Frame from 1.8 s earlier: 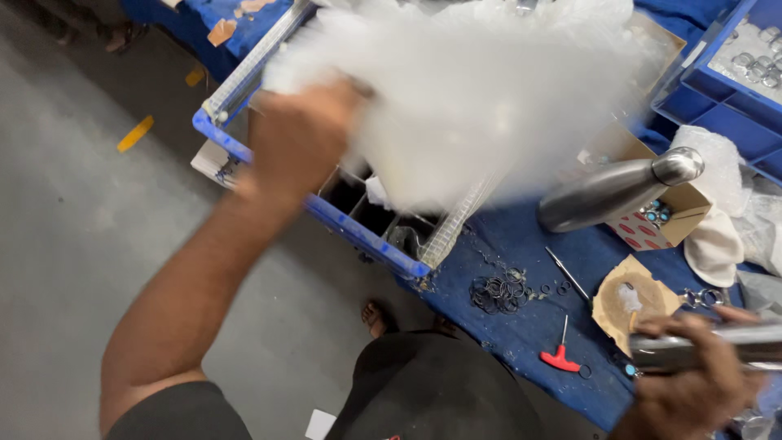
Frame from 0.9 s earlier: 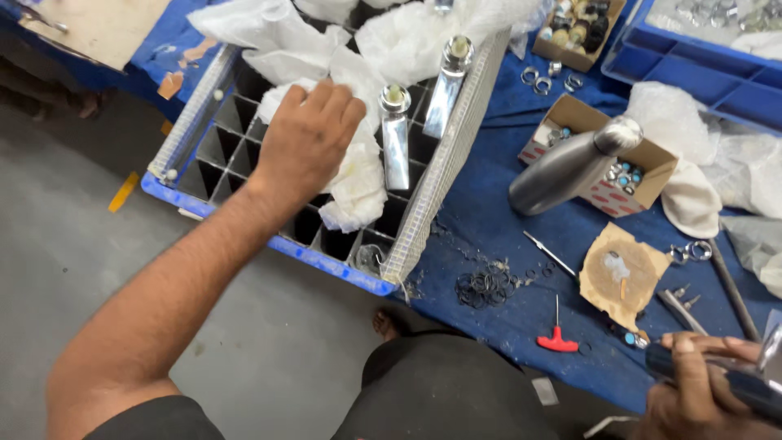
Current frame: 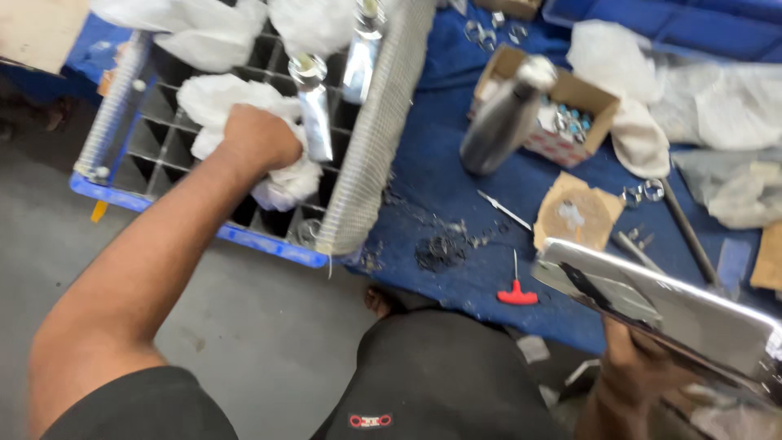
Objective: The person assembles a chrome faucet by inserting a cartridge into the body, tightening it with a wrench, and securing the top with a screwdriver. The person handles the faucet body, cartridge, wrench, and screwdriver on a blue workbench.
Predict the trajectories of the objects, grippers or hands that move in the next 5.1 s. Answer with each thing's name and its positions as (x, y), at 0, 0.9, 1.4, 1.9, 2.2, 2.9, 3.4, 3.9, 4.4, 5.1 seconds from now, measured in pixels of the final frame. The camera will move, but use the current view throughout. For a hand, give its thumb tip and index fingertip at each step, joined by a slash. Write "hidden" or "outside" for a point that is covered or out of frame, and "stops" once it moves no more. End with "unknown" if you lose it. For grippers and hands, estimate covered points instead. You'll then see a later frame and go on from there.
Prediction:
chrome faucet body: (672, 320) (528, 342) (544, 296) (571, 284) (617, 274) (618, 269) (594, 272) (599, 236) (571, 246) (649, 129)
left hand: (285, 140)/(276, 142) (578, 325)/(560, 286) (576, 266)/(558, 251) (568, 265)/(552, 250) (592, 282)/(582, 265) (600, 303)/(591, 284) (604, 318)/(601, 306) (575, 293)/(545, 272) (519, 270)/(492, 261) (620, 165)/(609, 132)
right hand: (612, 319)/(679, 311) (549, 360)/(568, 327) (576, 400)/(571, 357) (571, 392)/(559, 371) (591, 389)/(584, 396) (614, 375)/(613, 374) (613, 379)/(603, 356) (652, 416)/(649, 397) (622, 372)/(632, 359) (708, 354)/(754, 326)

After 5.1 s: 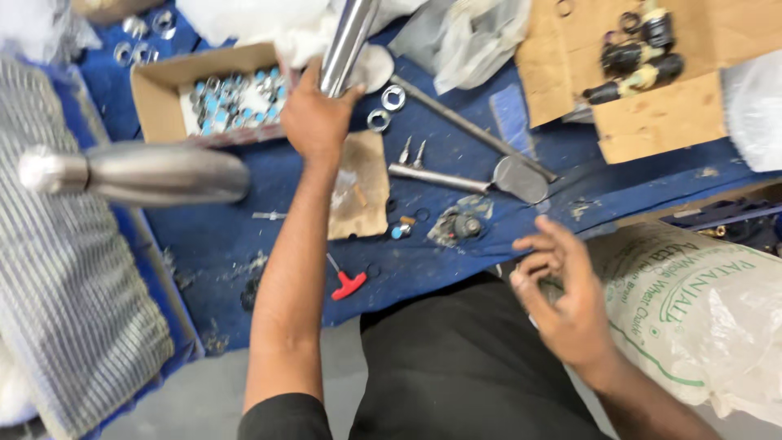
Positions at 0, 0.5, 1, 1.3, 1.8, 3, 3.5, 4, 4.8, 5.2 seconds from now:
chrome faucet body: (348, 37) (363, 10) (359, 11) (359, 11) hidden hidden hidden hidden hidden hidden
black and cream faucet cartridge: hidden hidden hidden hidden (462, 300) (464, 389) (434, 381) (435, 375) (321, 320) (326, 310)
left hand: (363, 91)/(321, 64) (356, 138)/(329, 104) (336, 309)/(318, 301) (336, 321)/(318, 314) (436, 337)/(411, 304) (445, 405)/(426, 383) (407, 397)/(389, 379) (409, 392)/(392, 375) (315, 332)/(310, 336) (334, 320)/(314, 309)
right hand: (518, 278)/(543, 221) (586, 148)/(593, 138) unknown

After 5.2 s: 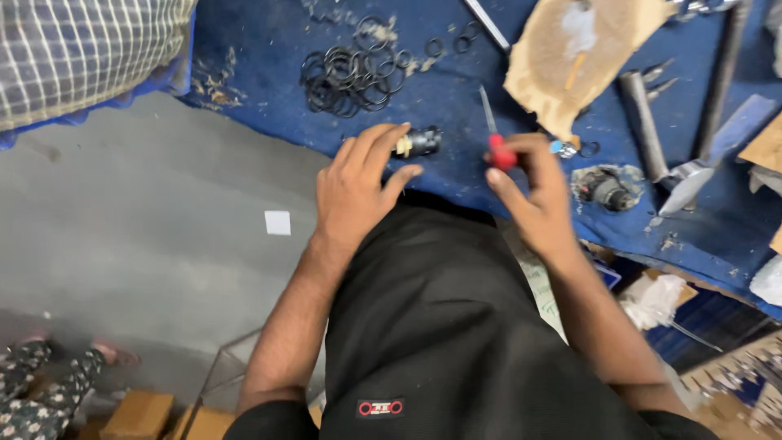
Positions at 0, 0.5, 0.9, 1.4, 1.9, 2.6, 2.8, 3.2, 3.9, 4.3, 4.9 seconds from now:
black and cream faucet cartridge: (415, 143) (422, 130) (419, 127) (415, 131) (415, 138) (421, 137) (419, 139) (403, 145) (412, 142) (413, 144) (415, 149)
red T-handle hex key: (500, 152) (479, 178) (449, 170) (458, 149) (519, 121) (464, 155) (472, 143) (508, 119) (506, 172) (482, 151) (525, 124)
black rubber O-ring: hidden hidden hidden hidden hidden (426, 125) (421, 120) (422, 92) (422, 103) stops
left hand: (414, 163)/(401, 128) (419, 147)/(403, 125) (415, 146)/(403, 128) (413, 150)/(400, 133) (416, 153)/(404, 133) (422, 152)/(406, 145) (423, 155)/(403, 149) (408, 160)/(384, 144) (421, 156)/(408, 129) (423, 162)/(410, 136) (423, 164)/(411, 142)
right hand: (483, 173)/(493, 156) (473, 176)/(478, 164) (454, 169)/(447, 153) (448, 155)/(452, 143) (505, 125)/(503, 115) (454, 143)/(460, 132) (458, 133)/(467, 126) (488, 111)/(498, 104) (485, 168)/(493, 160) (466, 155)/(470, 145) (504, 124)/(503, 122)

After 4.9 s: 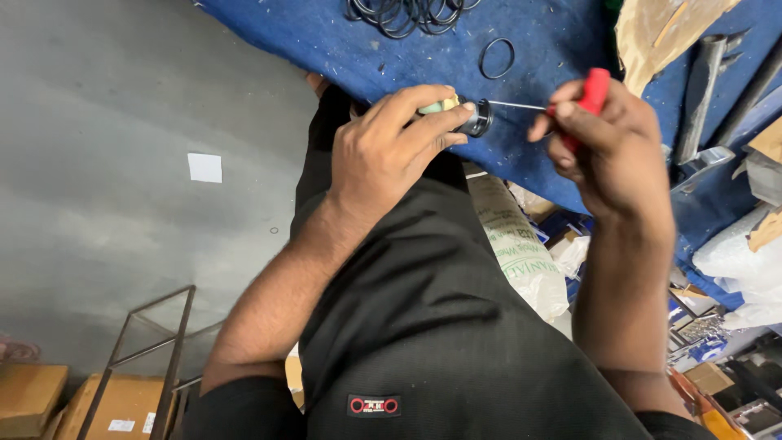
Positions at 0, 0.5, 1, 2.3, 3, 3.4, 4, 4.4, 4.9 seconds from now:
black and cream faucet cartridge: (464, 116) (444, 123) (413, 130) (423, 170) (467, 168) (640, 227) (655, 257) (633, 233) (663, 266)
red T-handle hex key: (584, 106) (577, 131) (540, 95) outside outside (695, 250) (690, 293) (657, 355) (638, 350)
black rubber O-ring: (485, 115) (564, 68) (540, 45) hidden hidden hidden hidden hidden hidden
black rubber cartridge seal: hidden hidden hidden hidden hidden (662, 217) (659, 258) (657, 231) (675, 275)
left hand: (466, 136)/(466, 107) (454, 132)/(429, 116) (402, 151)/(396, 115) (422, 175)/(430, 133) (471, 181)/(474, 132) (637, 272)/(648, 195) (671, 293)/(660, 227) (668, 257)/(638, 202) (683, 300)/(669, 236)
right hand: (561, 102)/(557, 98) (565, 113)/(569, 107) (537, 79)/(547, 65) outside outside (692, 217)/(692, 213) (672, 258)/(687, 253) (642, 314)/(659, 314) (614, 320)/(641, 318)

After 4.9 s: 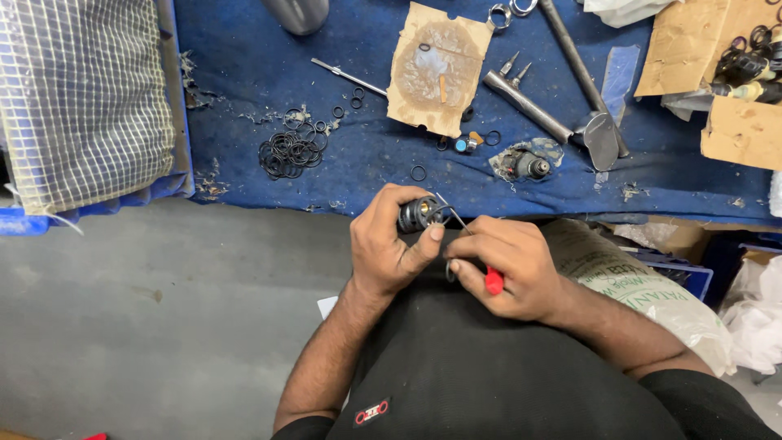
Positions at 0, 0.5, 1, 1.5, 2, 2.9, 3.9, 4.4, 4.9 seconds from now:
black and cream faucet cartridge: (419, 214) (420, 217) (424, 214) (418, 220) (424, 209) (429, 229) (437, 231) (438, 240) (440, 245)
red T-handle hex key: (492, 279) (492, 273) (490, 275) (477, 262) (485, 272) (477, 282) (478, 280) (482, 295) (478, 296)
black rubber cartridge seal: (441, 214) (451, 221) (452, 220) (451, 216) (450, 216) (450, 226) (459, 231) (459, 241) (461, 244)
left hand: (446, 225)/(424, 197) (448, 229)/(427, 198) (449, 232)/(431, 196) (450, 227)/(419, 198) (453, 227)/(428, 188) (462, 242)/(432, 210) (469, 244)/(442, 212) (461, 257)/(447, 225) (465, 261)/(448, 228)
right hand: (453, 264)/(453, 252) (450, 246)/(451, 233) (448, 240)/(452, 229) (455, 225)/(456, 214) (452, 235)/(454, 223) (456, 246)/(457, 234) (471, 255)/(467, 230) (466, 264)/(463, 242) (469, 259)/(466, 242)

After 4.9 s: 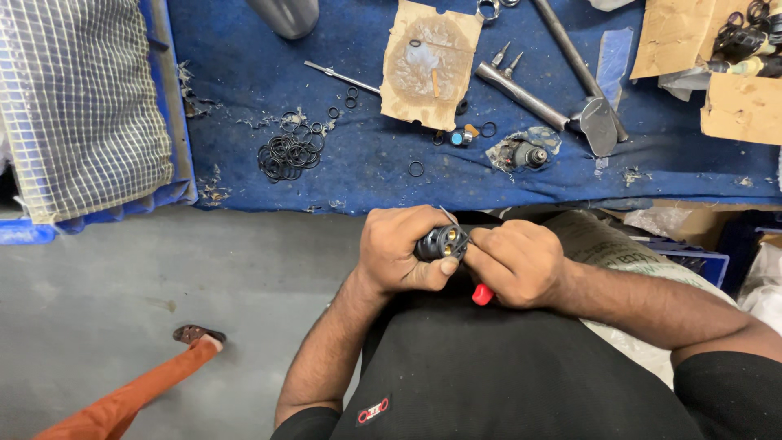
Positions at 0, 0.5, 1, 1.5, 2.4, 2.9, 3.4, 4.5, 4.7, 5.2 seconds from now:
black and cream faucet cartridge: (440, 243) (442, 234) (443, 228) (442, 232) (436, 225) (439, 217) (437, 214) (446, 250) (445, 270) (436, 241)
red T-handle hex key: (483, 292) (477, 279) (492, 275) (484, 282) (545, 241) (525, 235) (521, 229) (508, 272) (509, 279) (514, 269)
black rubber cartridge seal: (462, 241) (464, 230) (466, 230) (462, 231) (464, 224) (465, 220) (462, 212) hidden hidden hidden
left hand: (465, 257)/(448, 226) (475, 246)/(442, 221) (461, 234)/(452, 223) (467, 243)/(449, 222) (454, 243)/(446, 228) (462, 229)/(442, 198) (454, 217)/(437, 196) (442, 231)/(465, 260) (446, 241)/(474, 276) (482, 255)/(445, 216)
right hand: (471, 256)/(466, 239) (478, 250)/(475, 231) (486, 242)/(477, 224) (481, 257)/(470, 230) (528, 212)/(516, 197) (476, 219)/(477, 208) (482, 218)/(483, 205) (469, 254)/(472, 241) (465, 267)/(474, 253) (481, 256)/(491, 242)

